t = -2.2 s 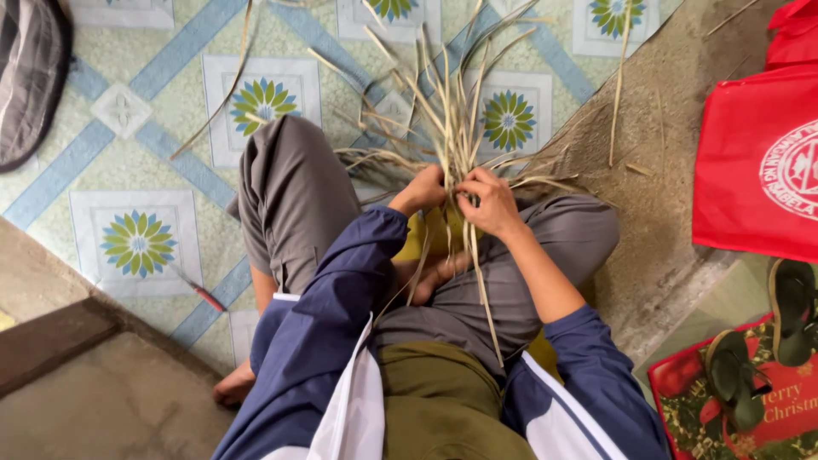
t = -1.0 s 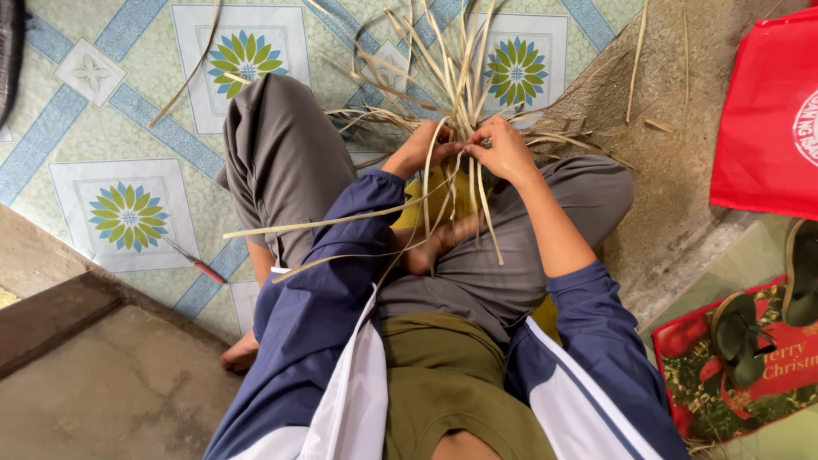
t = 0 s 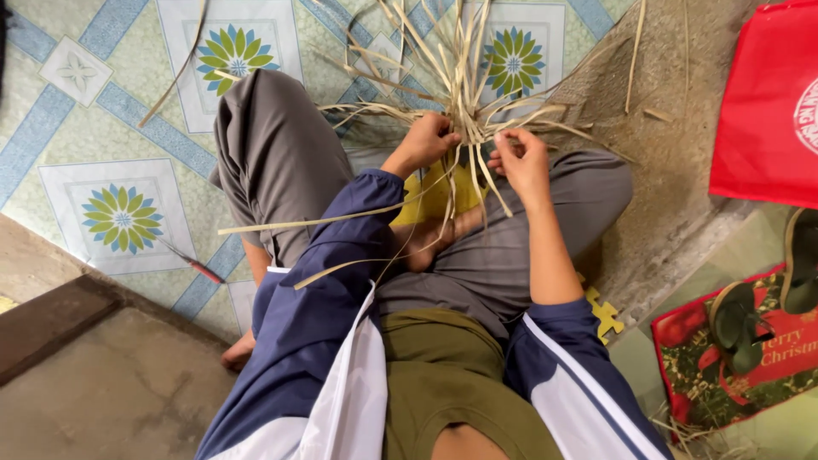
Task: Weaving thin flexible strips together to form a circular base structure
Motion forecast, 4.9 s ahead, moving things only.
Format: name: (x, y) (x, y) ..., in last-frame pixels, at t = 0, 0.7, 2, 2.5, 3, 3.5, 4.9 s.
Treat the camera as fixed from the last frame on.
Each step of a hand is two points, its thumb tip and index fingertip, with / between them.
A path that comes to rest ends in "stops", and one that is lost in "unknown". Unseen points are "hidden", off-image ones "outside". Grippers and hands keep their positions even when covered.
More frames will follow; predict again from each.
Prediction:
woven base of pale strips: (470, 129) (464, 120) (470, 122) (464, 118) stops
right hand: (496, 136)/(496, 134) (478, 139)/(501, 108) (497, 142)/(502, 125) (471, 146)/(477, 120) (473, 136)/(461, 128) (460, 126)/(462, 125) (463, 146)/(459, 136)

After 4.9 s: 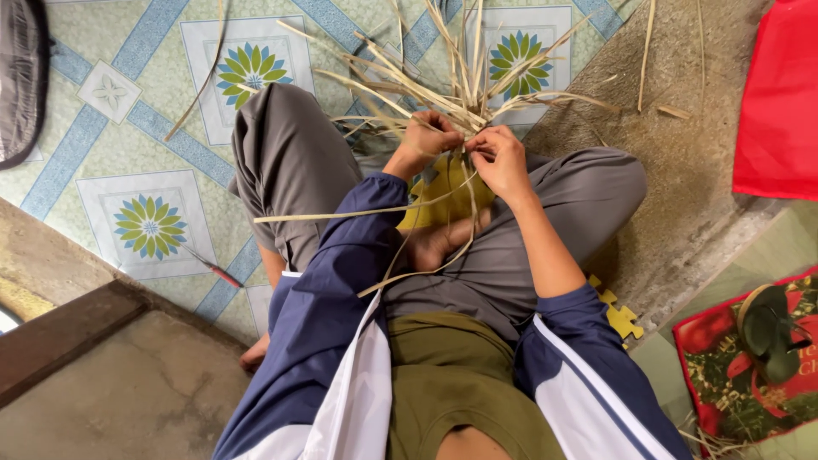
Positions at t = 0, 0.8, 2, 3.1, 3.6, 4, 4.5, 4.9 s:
right hand: (471, 153)/(466, 144) (477, 137)/(473, 132) (466, 148)/(467, 140) (472, 123)/(470, 121) (450, 146)/(456, 126) (465, 214)/(454, 208) (470, 133)/(465, 125) (469, 131)/(460, 131)

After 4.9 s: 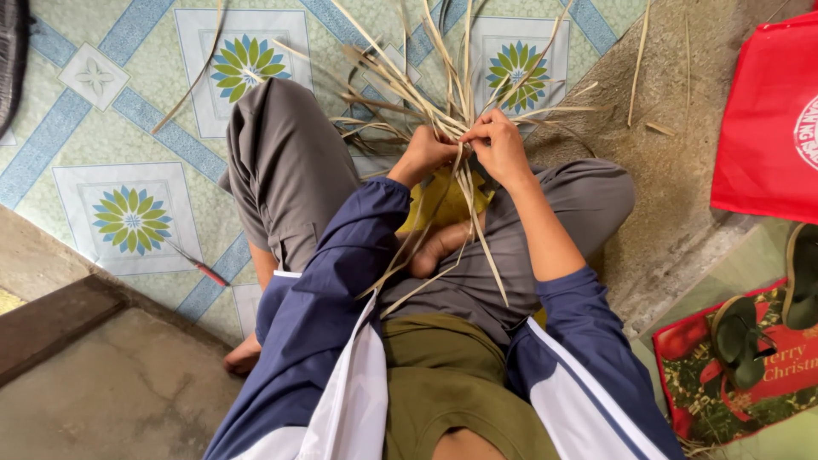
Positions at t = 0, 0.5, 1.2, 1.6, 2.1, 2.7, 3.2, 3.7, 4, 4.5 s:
woven base of pale strips: (459, 133) (462, 133) (464, 130) (465, 130) (469, 129) (471, 133) (470, 131) (477, 132) stops
left hand: (466, 150)/(460, 152) (467, 157)/(464, 153) (468, 149)/(465, 149) (469, 146)/(466, 145) (473, 150)/(464, 146) (469, 155)/(462, 154) (464, 148)/(460, 148) (468, 142)/(459, 142) (472, 140)/(460, 137) (476, 146)/(474, 136)

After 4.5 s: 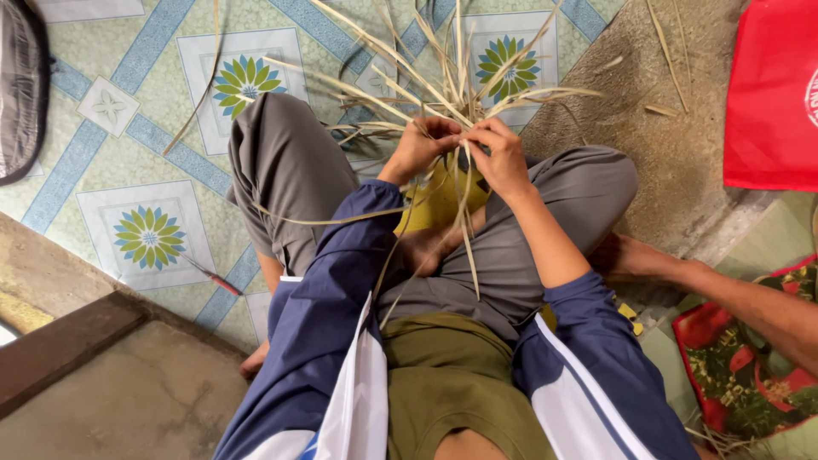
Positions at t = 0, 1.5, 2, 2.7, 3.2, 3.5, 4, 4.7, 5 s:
right hand: (466, 141)/(461, 135) (476, 180)/(464, 179) (471, 139)/(464, 131) (467, 140)/(465, 129) (467, 136)/(465, 129) (463, 129)/(454, 121) (461, 128)/(463, 124) (462, 143)/(463, 139) (460, 152)/(457, 146)

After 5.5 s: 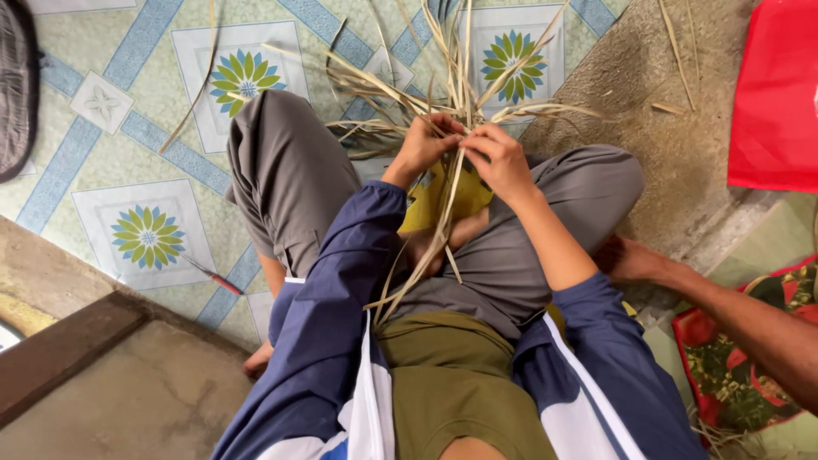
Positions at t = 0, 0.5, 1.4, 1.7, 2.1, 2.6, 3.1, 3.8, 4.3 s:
right hand: (465, 149)/(461, 143) (477, 123)/(474, 114) (472, 127)/(477, 120) (470, 139)/(473, 132) (466, 141)/(465, 128) (467, 145)/(467, 130) (461, 142)/(461, 132) (460, 136)/(463, 127) (465, 126)/(465, 121)

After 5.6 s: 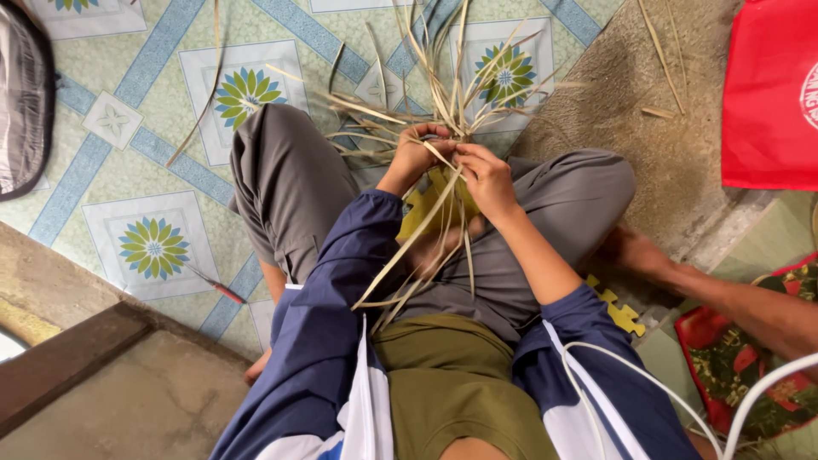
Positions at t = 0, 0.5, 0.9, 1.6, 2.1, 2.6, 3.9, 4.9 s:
right hand: (458, 163)/(453, 159) (474, 194)/(462, 188) (467, 146)/(471, 147) (463, 155)/(462, 148) (464, 153)/(459, 148) (457, 157)/(459, 145) (400, 214)/(416, 208) (456, 161)/(463, 151)

